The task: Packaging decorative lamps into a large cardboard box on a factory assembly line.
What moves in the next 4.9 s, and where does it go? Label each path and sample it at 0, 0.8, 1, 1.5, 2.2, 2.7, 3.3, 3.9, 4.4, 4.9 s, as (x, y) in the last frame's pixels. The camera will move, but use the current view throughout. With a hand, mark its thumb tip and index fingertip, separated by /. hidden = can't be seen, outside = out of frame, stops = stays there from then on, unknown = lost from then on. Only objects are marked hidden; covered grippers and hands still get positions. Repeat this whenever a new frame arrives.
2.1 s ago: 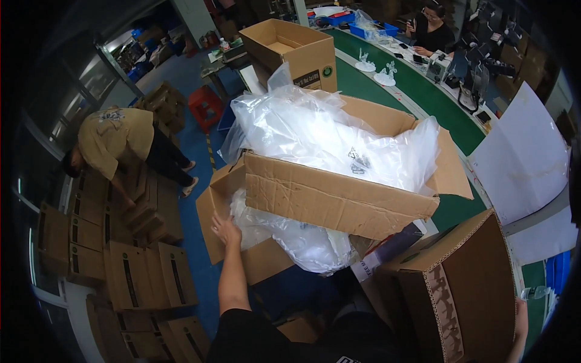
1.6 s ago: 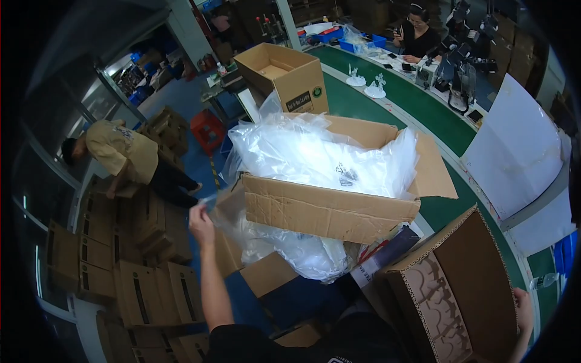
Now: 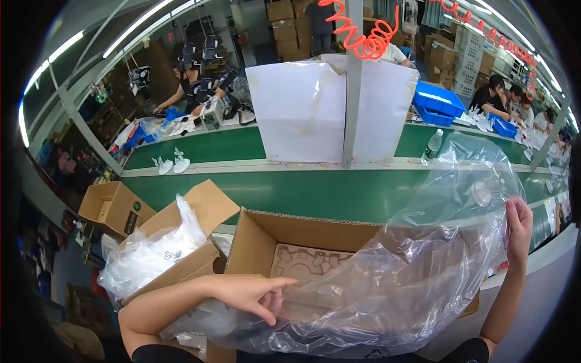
clear plastic bag: (390, 277) (357, 229) (359, 218) (357, 233) (373, 246) (363, 256) (363, 253) (342, 272) (348, 273) (353, 274)
left hand: (277, 322)/(297, 283) (233, 141)/(227, 140) (232, 126)/(227, 124) (271, 158)/(271, 156) (274, 316)/(289, 297) (229, 288)/(259, 284) (276, 306)/(290, 276) (282, 290)/(292, 281) (289, 264)/(295, 262) (287, 258)/(294, 259)
right hand: (509, 200)/(503, 208) (502, 205)/(496, 214) (502, 199)/(496, 207) (484, 232)/(482, 226) (471, 292)/(485, 263) (469, 322)/(471, 314) (391, 300)/(380, 264) (407, 302)/(393, 274) (351, 312)/(338, 287) (318, 301)/(315, 296)

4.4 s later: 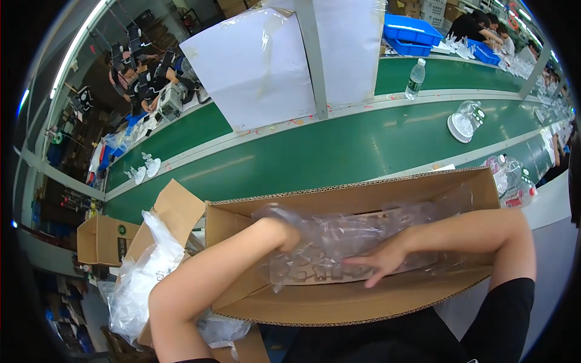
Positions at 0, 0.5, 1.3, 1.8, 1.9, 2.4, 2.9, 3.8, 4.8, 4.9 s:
left hand: (286, 247)/(292, 241) (283, 238)/(291, 235) (288, 248)/(295, 246) (297, 252)/(301, 238) (294, 252)/(299, 236) (288, 257)/(295, 232) (305, 277)/(305, 266) (288, 233)/(298, 237) (292, 236)/(303, 227) (292, 236)/(304, 225)
right hand: (367, 285)/(347, 258) (329, 274)/(325, 269) (314, 282)/(309, 278) (277, 279)/(273, 278) (272, 280)/(270, 282) (310, 251)/(302, 247) (296, 237)/(288, 228) (263, 251)/(260, 251) (280, 274)/(274, 268) (284, 283)/(274, 278)

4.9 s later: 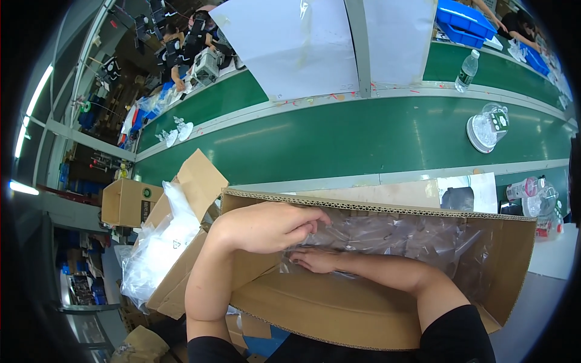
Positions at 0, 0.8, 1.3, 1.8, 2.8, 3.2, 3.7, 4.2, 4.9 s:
clear plastic bag: (386, 240) (389, 235) (406, 244) stops
glass dome lamp with green tag: (487, 128) (487, 128) (487, 128) (487, 128) (481, 104) hidden hidden hidden (435, 276)
left hand: (310, 229)/(325, 218) (312, 228)/(323, 220) (318, 225)/(326, 220) (324, 235)/(331, 227) (286, 207)/(287, 196) (322, 186)/(313, 112) (395, 243)/(422, 147) (382, 304)/(430, 311) (346, 276)/(376, 284)
right hand: (299, 265)/(290, 258) (295, 248)/(289, 247) (342, 289)/(350, 282) (481, 109)/(480, 95) (474, 118)/(476, 106) (486, 18)/(485, 13) unknown

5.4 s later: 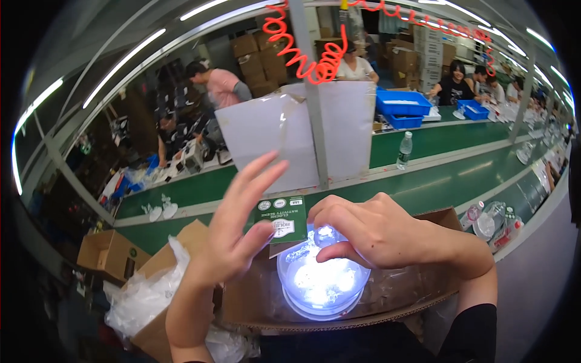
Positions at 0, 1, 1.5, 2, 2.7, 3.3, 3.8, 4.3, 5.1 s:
clear plastic bag: (381, 289) (381, 289) (381, 289) (381, 289) (381, 289) (381, 289) (381, 289) (381, 289) (345, 289)
glass dome lamp with green tag: (323, 270) (299, 278) (293, 294) (281, 290) (289, 290) stops
left hand: (278, 228)/(282, 174) (259, 295)/(260, 285) (240, 289)/(245, 277) stops
right hand: (322, 260)/(323, 227) (297, 260)/(295, 242) (302, 281)/(300, 265) (289, 287)/(290, 273) (294, 281)/(293, 267) (286, 293)/(290, 280) (286, 292)/(289, 278) (287, 302)/(291, 291) (286, 334)/(279, 328)

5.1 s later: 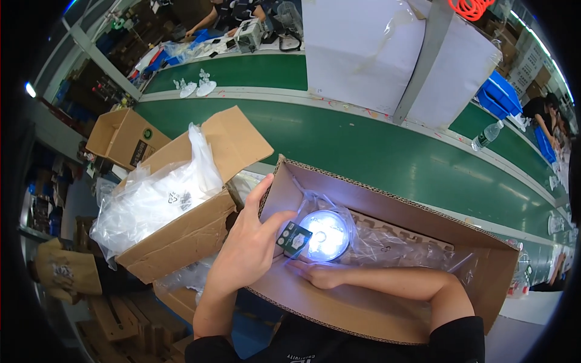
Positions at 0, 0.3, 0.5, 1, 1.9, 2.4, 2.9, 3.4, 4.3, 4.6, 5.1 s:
clear plastic bag: (377, 247) (384, 248) (384, 249) (384, 248) (380, 246) (382, 260) (382, 251) (382, 251) (381, 258) (381, 256) (376, 256)
left hand: (274, 229)/(292, 214) (271, 228)/(291, 216) (269, 228)/(289, 215) (265, 229)/(291, 217) (259, 232)/(285, 217) (266, 227)/(293, 212) (266, 228)/(291, 215) (265, 229)/(291, 215) stops
right hand: (297, 275)/(291, 263) (289, 263)/(291, 255) (284, 264)/(289, 256) (302, 277)/(292, 266) (316, 277)/(310, 266) (378, 249)/(379, 237) (372, 291)/(375, 281) (367, 289)/(370, 288) (371, 246)/(372, 232) (373, 243)/(375, 234) (400, 270)/(407, 268)

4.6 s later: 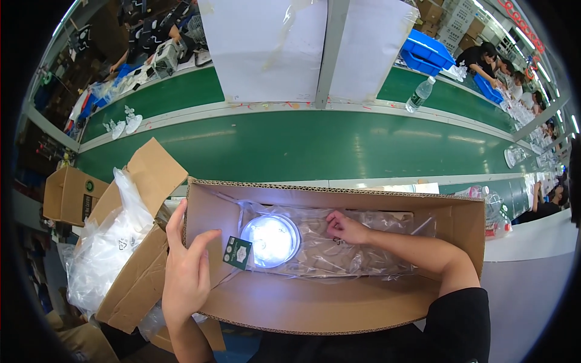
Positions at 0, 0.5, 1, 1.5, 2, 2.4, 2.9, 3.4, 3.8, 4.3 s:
clear plastic bag: (338, 243) (334, 244) (332, 238) (331, 237) (341, 241) (351, 244) stops
left hand: (197, 256)/(216, 236) (195, 253)/(215, 232) (193, 250)/(211, 230) (192, 250)/(210, 230) (195, 247)/(212, 229) (202, 245)/(209, 207) (301, 199)/(301, 172) (313, 210)/(315, 183) (275, 262)/(279, 239) (250, 258)/(254, 244)
right hand: (327, 233)/(326, 223) (365, 250)/(372, 246) (367, 263)/(362, 257) (349, 262)/(345, 253) (343, 235)/(331, 218) (401, 206)/(394, 172) (386, 196)/(401, 187) (382, 200)/(402, 191) stops

